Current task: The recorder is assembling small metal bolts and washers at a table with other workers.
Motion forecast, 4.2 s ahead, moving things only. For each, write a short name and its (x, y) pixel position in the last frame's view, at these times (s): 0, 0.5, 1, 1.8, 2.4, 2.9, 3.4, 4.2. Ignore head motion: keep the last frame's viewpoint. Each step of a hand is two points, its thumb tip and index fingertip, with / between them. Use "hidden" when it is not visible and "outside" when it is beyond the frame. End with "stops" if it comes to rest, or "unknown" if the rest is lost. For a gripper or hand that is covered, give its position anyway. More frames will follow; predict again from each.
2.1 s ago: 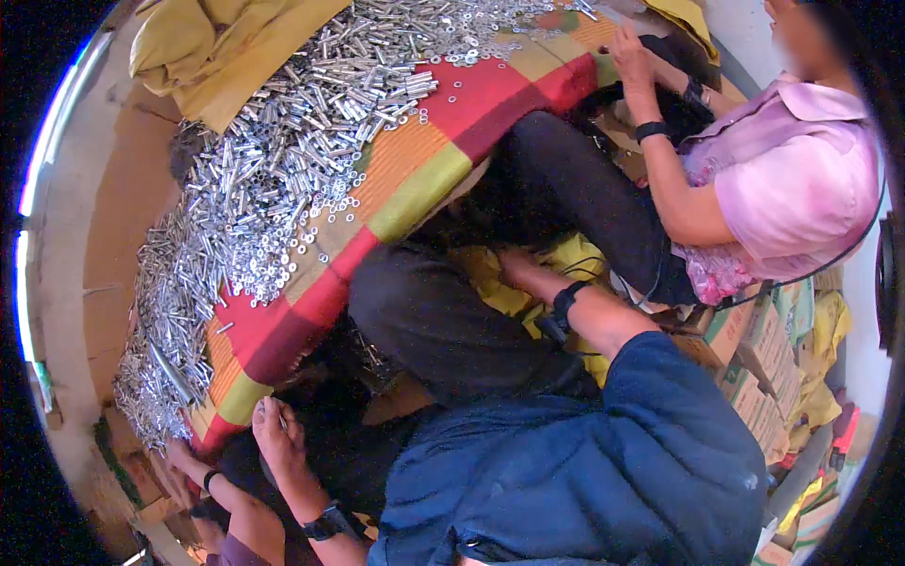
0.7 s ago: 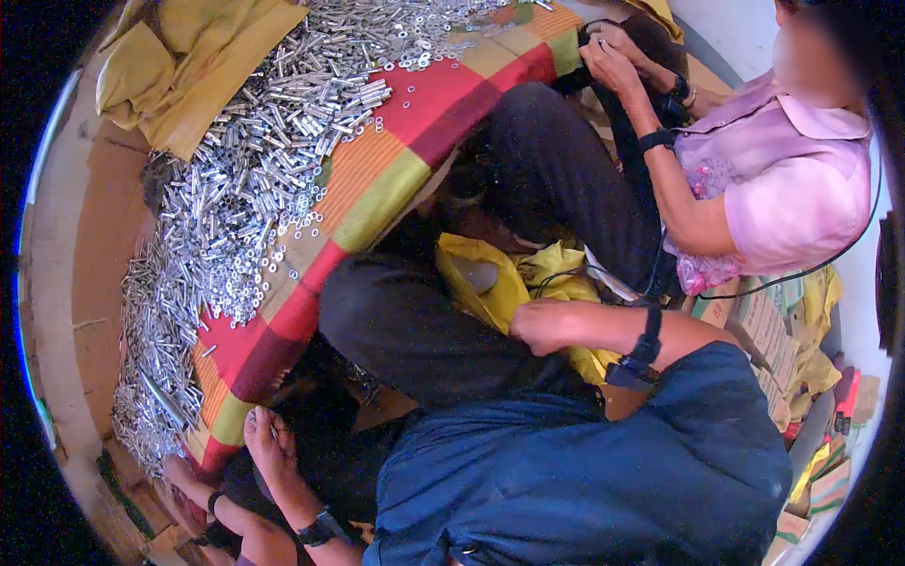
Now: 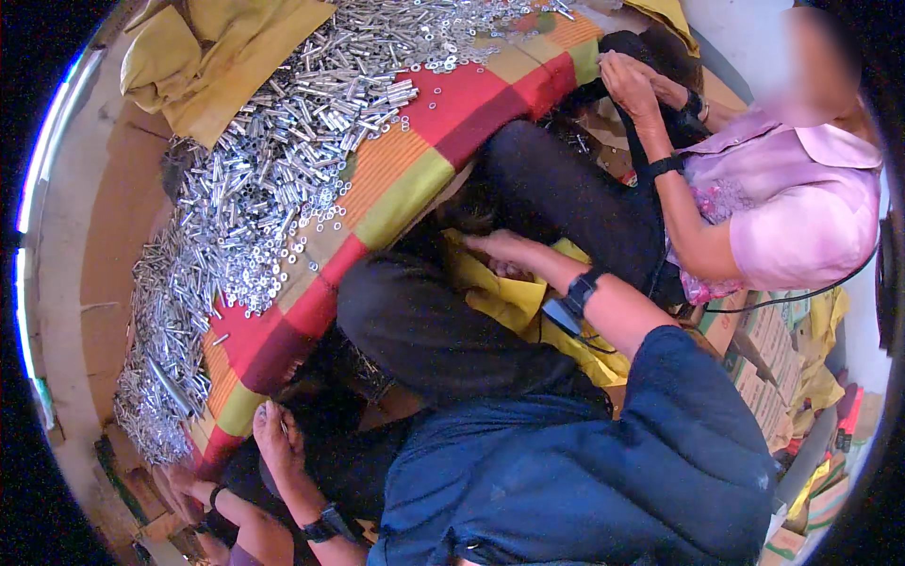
yellow woven sack: (520, 300) (503, 286) (501, 281) (536, 301) (526, 300) (547, 257) (572, 267) (575, 274)
bunch of steel bolts: (281, 422) (282, 423) (283, 423) (282, 419) (282, 421) (278, 413) (276, 400) (279, 398)
left hand: (269, 400)/(275, 412) (271, 401)/(279, 414) (271, 400)/(277, 413) (271, 398)/(278, 411) (270, 400)/(275, 411) (283, 398)/(289, 411) (283, 388)/(291, 400) (287, 387)/(295, 398)
right hand: (468, 249)/(490, 266) (509, 257)/(512, 262) (503, 253)/(507, 255) (528, 255)/(539, 261) (521, 264)/(529, 235) (501, 293)/(504, 295) (498, 293)/(501, 294) (513, 269)/(513, 268)

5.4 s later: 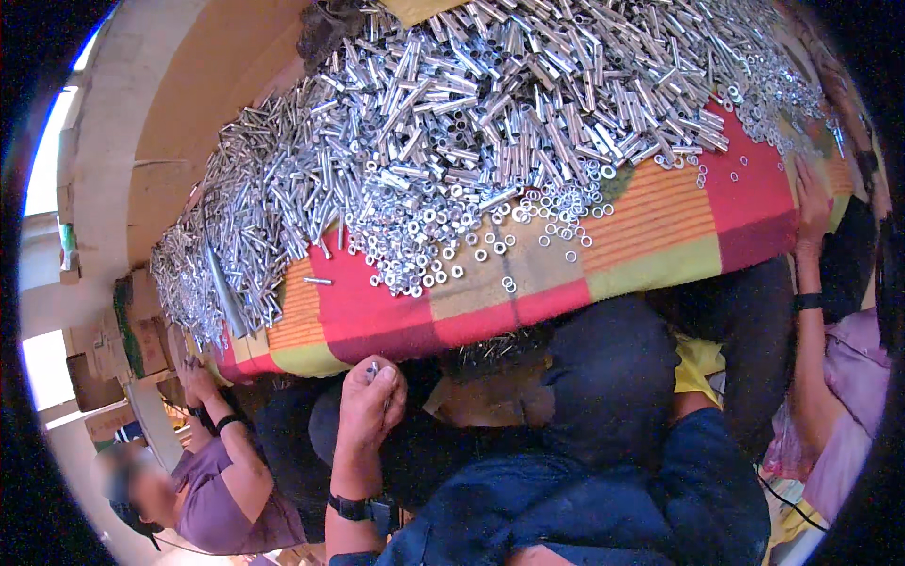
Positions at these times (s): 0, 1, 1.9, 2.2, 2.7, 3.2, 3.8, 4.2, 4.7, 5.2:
yellow woven sack: (696, 371) (701, 367) (696, 367) (689, 395) (643, 529) stops
bunch of steel bolts: (373, 372) (370, 374) (364, 388) (367, 392) (362, 402) (361, 406) (371, 422) (375, 419) (388, 408) (404, 397)
handful of silver nuts: hidden hidden hidden hidden (707, 405) (510, 156) (492, 150) hidden hidden hidden
left hand: (391, 367)/(392, 380) (387, 365)/(390, 380) (384, 378)/(388, 394) (383, 384)/(387, 401) (378, 395)/(382, 411) (371, 399)/(376, 412) (372, 401)/(378, 415) (367, 394)/(381, 408) (372, 377)/(394, 389) (383, 358)/(413, 360)
right hand: (800, 189)/(795, 168) (805, 185)/(802, 161) (673, 357)/(676, 341) (664, 371)/(665, 365) (681, 408)/(695, 387) (492, 181)/(495, 143) (478, 157)/(492, 145) (464, 184)/(463, 183) (437, 203)/(440, 195) (398, 378)/(391, 361)

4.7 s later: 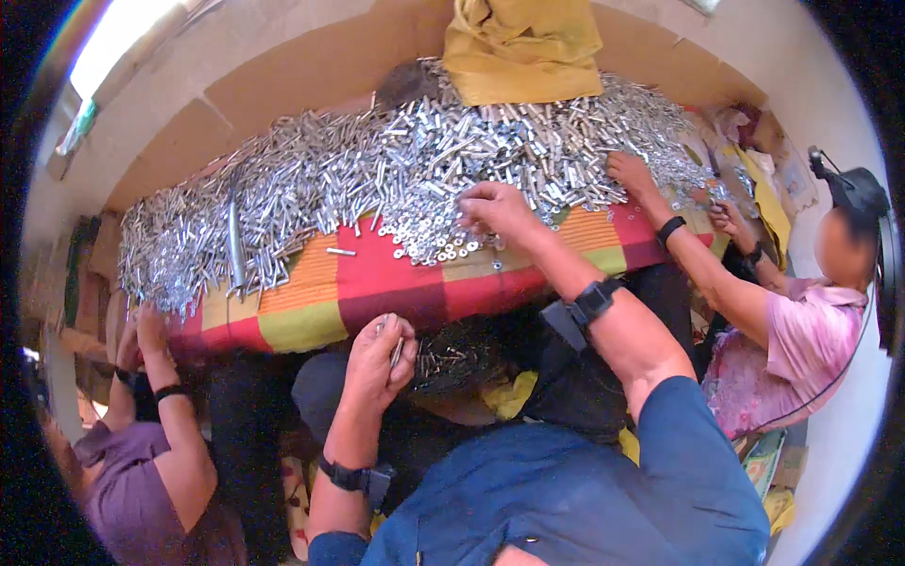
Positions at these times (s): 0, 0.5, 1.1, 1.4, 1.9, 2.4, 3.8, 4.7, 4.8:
bunch of steel bolts: (396, 351) (409, 345) (419, 350) (418, 353) (415, 352) (411, 350) stops
steel sleeve tube: hidden hidden hidden hidden (498, 189) (464, 268) (445, 327) stops
left hand: (391, 316)/(405, 333) (402, 304)/(422, 312) (421, 313)/(435, 331) (427, 321)/(434, 335) (428, 322)/(433, 335) (427, 323)/(432, 336) (431, 327)/(430, 345) stops
right hand: (459, 209)/(456, 209) (418, 314)/(408, 307) (442, 299)/(449, 302) (473, 236)/(478, 232) (495, 200)/(497, 191) (473, 279)/(459, 251) (464, 294)/(465, 302) (508, 255)/(507, 253) (507, 256)/(507, 255)

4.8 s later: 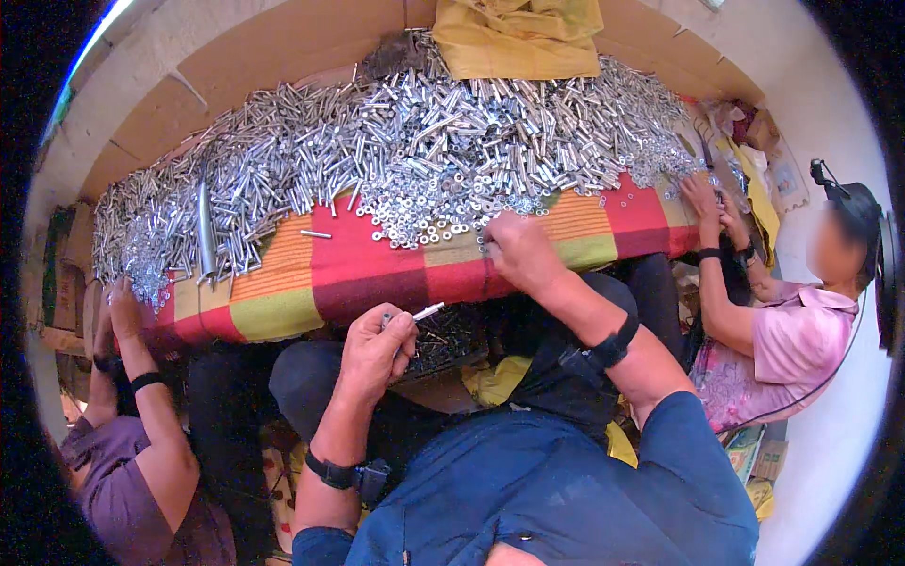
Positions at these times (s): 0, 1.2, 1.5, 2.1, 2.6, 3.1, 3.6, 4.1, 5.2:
bunch of steel bolts: (392, 334) (386, 333) (384, 334) (386, 340) (383, 340) (383, 341) (382, 343) (376, 338) (373, 340)
steel bolt: (426, 313) (420, 311) (420, 311) (415, 306) (412, 307) (413, 307) (410, 309) (399, 303) (395, 300)
steel sleeve tube: (424, 313) (419, 311) (419, 311) (413, 308) (411, 308) (412, 309) (409, 309) (397, 303) (394, 302)
small steel washer: hidden hidden hidden (438, 287) (429, 294) (427, 301) (422, 303) (410, 296) (406, 293)
left hand: (407, 314)/(408, 332) (401, 313)/(402, 332) (400, 313)/(401, 332) (396, 309)/(400, 328) (394, 310)/(398, 328) (394, 311)/(398, 328) (392, 311)/(397, 327) (377, 302)/(386, 321) (372, 302)/(381, 321)
right hand: (495, 240)/(494, 238) (500, 243)/(496, 240) (495, 244)/(492, 246) (443, 283)/(438, 278) (437, 292)/(432, 285) (436, 297)/(424, 291) (433, 302)/(425, 299) (438, 242)/(447, 239) (422, 282)/(419, 276)

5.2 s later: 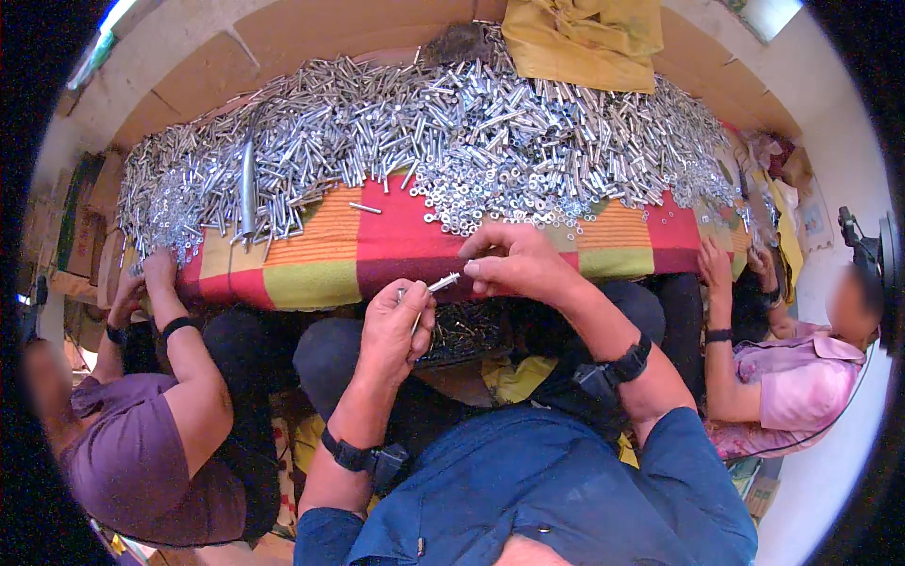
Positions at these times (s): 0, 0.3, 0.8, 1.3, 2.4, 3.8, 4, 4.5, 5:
bunch of steel bolts: (414, 320) (413, 320) (417, 315) hidden hidden hidden hidden hidden (435, 331)
steel bolt: (443, 283) (443, 283) (446, 287) (452, 286) (441, 277) (457, 316) (458, 313) (456, 308) (459, 293)
steel sleeve tube: (441, 284) (441, 285) (445, 287) (452, 286) (441, 277) (457, 316) (458, 313) (456, 308) (457, 294)
small hex nut: (470, 266) (461, 276) (461, 279) hidden hidden hidden hidden hidden (479, 285)
left hand: (418, 282)/(425, 302) (420, 282)/(425, 302) (429, 287)/(430, 304) (439, 287)/(441, 302) (427, 278)/(428, 296) (439, 316)/(442, 334) (442, 317)/(445, 336) (437, 308)/(441, 322) (437, 297)/(447, 317)
right hand: (471, 269)/(468, 262) (466, 286)/(458, 273) (469, 284)/(469, 275) (469, 273)/(470, 279) (450, 259)/(458, 274) (469, 314)/(464, 305) (464, 309)/(465, 306) (468, 301)/(471, 306) (475, 295)/(472, 285)

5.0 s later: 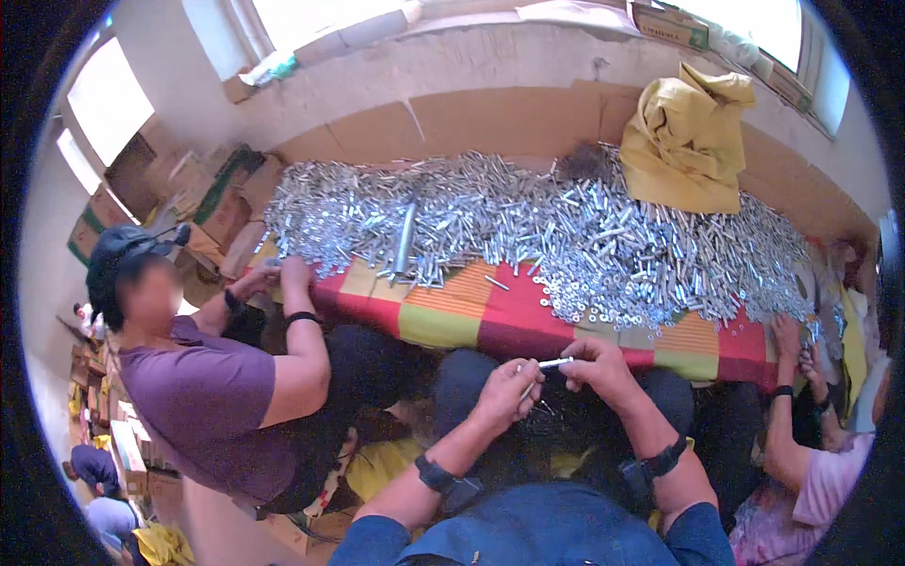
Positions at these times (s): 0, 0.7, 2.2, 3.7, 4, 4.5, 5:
steel bolt: (553, 364) (523, 362) hidden hidden hidden hidden hidden
left hand: (536, 363)/(539, 380) (506, 346)/(538, 372) (518, 353)/(543, 369) (519, 355)/(539, 380) (515, 352)/(539, 376) (517, 355)/(537, 367) (528, 358)/(542, 371)
right hand: (565, 367)/(565, 360) (530, 369)/(533, 358) (549, 378)/(547, 374) (529, 401)/(531, 393) (540, 372)/(550, 366) (532, 379)/(533, 368) (534, 386)/(532, 375)

